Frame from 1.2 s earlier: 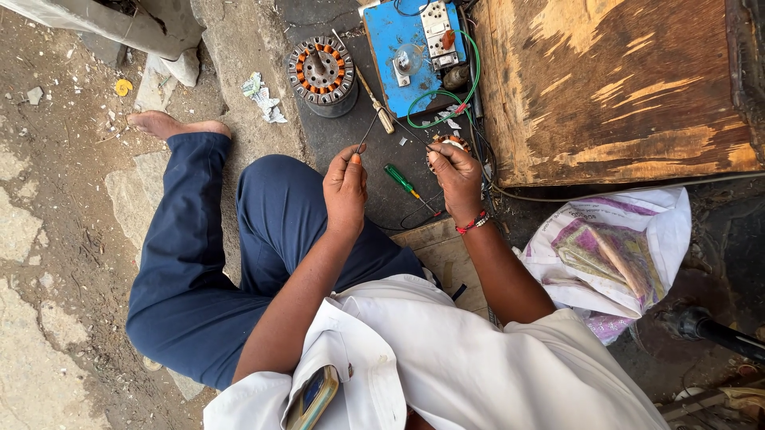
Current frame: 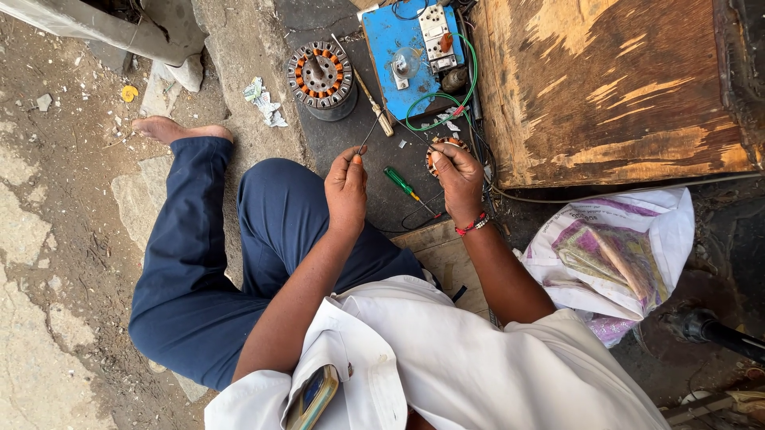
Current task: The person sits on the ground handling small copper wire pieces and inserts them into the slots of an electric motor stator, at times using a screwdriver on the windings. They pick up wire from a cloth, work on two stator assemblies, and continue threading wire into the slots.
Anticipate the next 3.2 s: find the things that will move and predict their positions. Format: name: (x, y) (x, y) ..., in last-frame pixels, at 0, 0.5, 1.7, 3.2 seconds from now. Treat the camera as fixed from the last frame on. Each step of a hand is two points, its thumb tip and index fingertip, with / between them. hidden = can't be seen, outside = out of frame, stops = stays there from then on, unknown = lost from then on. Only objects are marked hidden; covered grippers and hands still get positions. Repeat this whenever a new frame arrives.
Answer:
thin copper wire piece: (382, 115) (388, 119) (396, 114) (405, 120)
left hand: (358, 158)/(365, 148) (368, 160)/(371, 152) (368, 152)/(373, 148) (381, 153)/(383, 143)
right hand: (437, 157)/(434, 147) (438, 157)/(435, 146) (447, 144)/(442, 141) (434, 139)/(432, 134)

